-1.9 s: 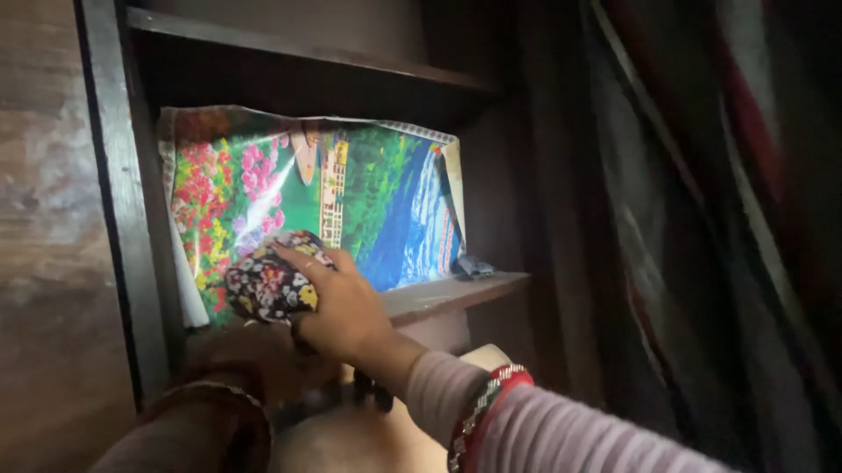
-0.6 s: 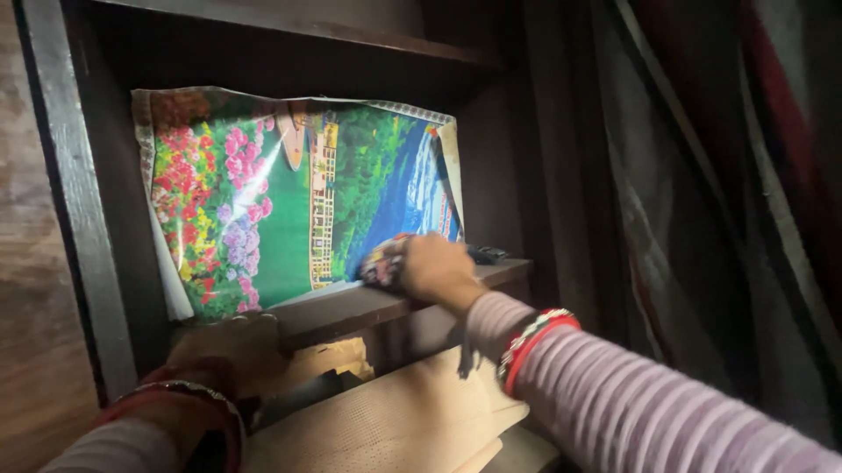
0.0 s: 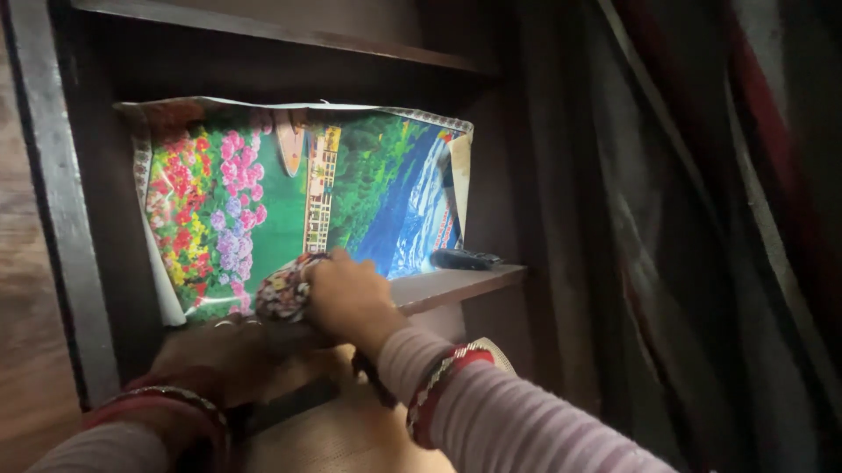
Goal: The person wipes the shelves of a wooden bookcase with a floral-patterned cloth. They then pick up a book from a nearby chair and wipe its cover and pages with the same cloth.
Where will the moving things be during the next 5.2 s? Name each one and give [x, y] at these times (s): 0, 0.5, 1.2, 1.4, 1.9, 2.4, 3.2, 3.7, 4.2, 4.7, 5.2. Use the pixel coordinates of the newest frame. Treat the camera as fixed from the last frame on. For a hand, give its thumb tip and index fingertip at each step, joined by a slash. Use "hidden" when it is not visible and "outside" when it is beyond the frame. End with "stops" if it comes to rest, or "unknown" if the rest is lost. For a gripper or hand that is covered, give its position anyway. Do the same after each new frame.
dark floral-patterned cloth: [289, 290] [423, 255] [324, 356] [311, 317] [300, 283] [275, 289] [320, 282] [329, 275] [328, 262] [342, 264] [332, 262]
left hand: [290, 364]/[281, 353] [261, 364]/[251, 347] [339, 363]/[260, 250] [339, 354]/[302, 285] [307, 310]/[265, 278] [261, 272]/[217, 288] [334, 300]/[334, 268] [335, 290]/[311, 257] [342, 285]/[305, 250] [331, 284]/[305, 251] [335, 296]/[291, 258]
right hand: [314, 304]/[304, 279] [444, 269]/[439, 251] [283, 314]/[291, 295] [290, 297]/[287, 257] [353, 391]/[343, 295] [354, 392]/[333, 303] [348, 394]/[361, 314] [352, 395]/[359, 307] [352, 379]/[363, 319] [358, 396]/[357, 340] [342, 364]/[371, 265]

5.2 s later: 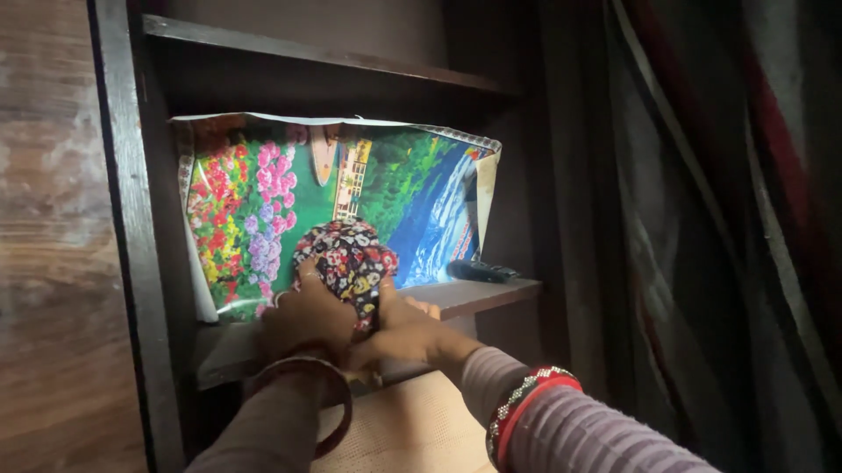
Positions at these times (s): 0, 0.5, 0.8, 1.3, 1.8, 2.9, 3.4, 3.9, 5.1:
dark floral-patterned cloth: [346, 267] [359, 265] [365, 267] [432, 262] [374, 263] [443, 253] [386, 270] [396, 279] [384, 296]
left hand: [347, 299]/[307, 261] [359, 328]/[373, 319] [361, 317]/[360, 300] [383, 322]/[348, 290] [397, 341]/[335, 305] [388, 345]/[326, 310] unknown
right hand: [352, 366]/[383, 271] [344, 339]/[354, 313] [361, 324]/[383, 306] [425, 299]/[451, 283] [381, 303]/[398, 295] [453, 292]/[467, 281] [394, 323]/[406, 309] [425, 315]/[432, 291] [382, 302]/[374, 282]

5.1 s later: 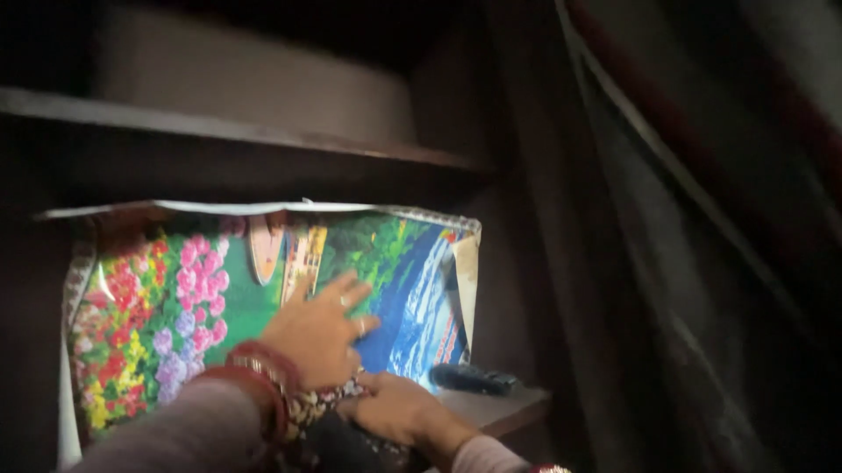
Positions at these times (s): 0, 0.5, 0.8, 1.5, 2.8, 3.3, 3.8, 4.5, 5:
dark floral-patterned cloth: [329, 418] [266, 416] [224, 404] [224, 404] [224, 404] [224, 404] outside outside hidden
colorful landscape poster: [270, 318] [194, 311] [163, 309] [195, 282] [215, 315] [271, 337] stops
left hand: [363, 365]/[370, 316] [290, 319]/[284, 265] [249, 296]/[240, 235] [220, 220]/[205, 182] [214, 255]/[184, 237] [271, 379]/[245, 386] [263, 457]/[231, 466] outside/[236, 422] outside
right hand: [338, 414]/[333, 384] [310, 265]/[312, 256] [273, 263]/[289, 198] [257, 273]/[256, 198] [330, 295]/[324, 262] [289, 394]/[289, 399] [298, 461]/[318, 407] outside/[328, 400] outside

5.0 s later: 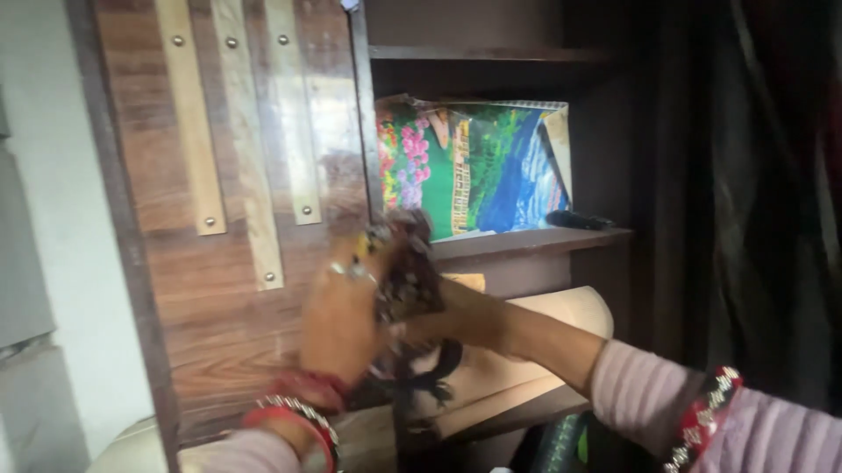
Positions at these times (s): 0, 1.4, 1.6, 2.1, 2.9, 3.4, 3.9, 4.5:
dark floral-patterned cloth: [405, 292] outside outside outside outside outside outside outside
left hand: [391, 310]/[397, 237] outside outside outside outside outside outside outside
right hand: [399, 330]/[384, 290] outside/[370, 461] outside outside outside outside outside outside

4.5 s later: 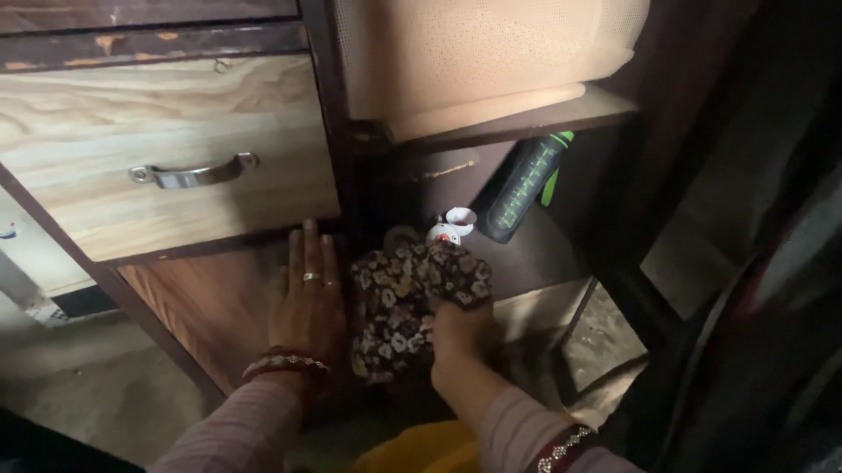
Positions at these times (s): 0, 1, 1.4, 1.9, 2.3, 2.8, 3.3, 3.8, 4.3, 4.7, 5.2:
dark floral-patterned cloth: [410, 302] [414, 288] [421, 288] [412, 290] [407, 287] [409, 287] [412, 289] [430, 207] [423, 85] outside hidden
small brown wooden cabinet door: [247, 322] [268, 304] [272, 306] [262, 301] [257, 300] [259, 305] [261, 303] [243, 254] hidden hidden hidden
left hand: [328, 292]/[325, 234] [350, 290]/[343, 249] [364, 306]/[357, 258] [360, 304]/[348, 253] [350, 299]/[345, 253] [359, 286]/[348, 243] [352, 299]/[346, 248] [370, 270]/[370, 160] outside outside unknown
right hand: [443, 308]/[456, 289] [434, 288]/[446, 271] [435, 286]/[451, 270] [430, 287]/[447, 271] [422, 281]/[439, 266] [425, 285]/[439, 268] [428, 285]/[445, 267] [446, 193]/[452, 166] outside unknown

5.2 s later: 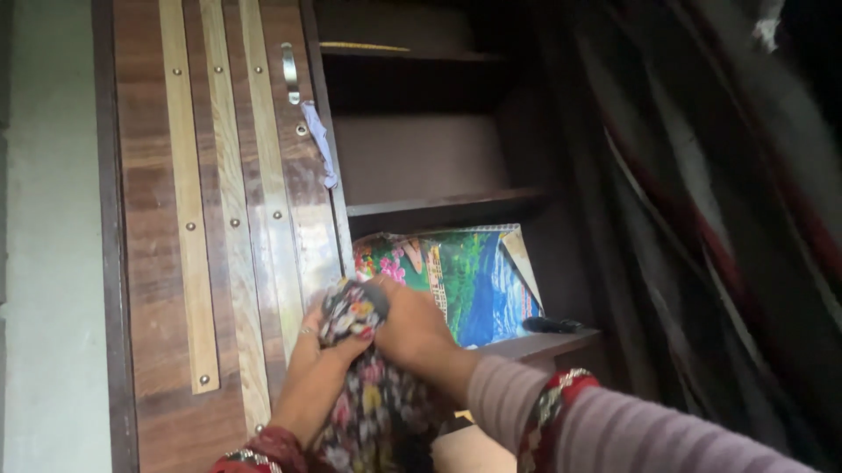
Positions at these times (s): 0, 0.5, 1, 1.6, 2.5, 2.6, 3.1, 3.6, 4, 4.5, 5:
dark floral-patterned cloth: [366, 368] [368, 227] [335, 207] [337, 213] [432, 244] [450, 244] [442, 281] [428, 332] [418, 339] [418, 330] [421, 330]
left hand: [352, 333]/[341, 303] [400, 259]/[357, 224] [370, 236]/[334, 212] [355, 233]/[308, 184] [428, 267]/[411, 246] [429, 300]/[410, 265] [423, 364]/[396, 315] [415, 400]/[427, 379] [405, 386]/[398, 378] [397, 381]/[392, 374] [404, 369]/[397, 370]
right hand: [372, 325]/[369, 281] [378, 183]/[378, 151] [347, 175]/[340, 127] [357, 191]/[350, 157] [443, 270]/[410, 216] [463, 265]/[433, 211] [458, 302]/[429, 251] [434, 354]/[413, 308] [419, 354]/[402, 336] [421, 351]/[416, 309] [421, 353]/[416, 309]

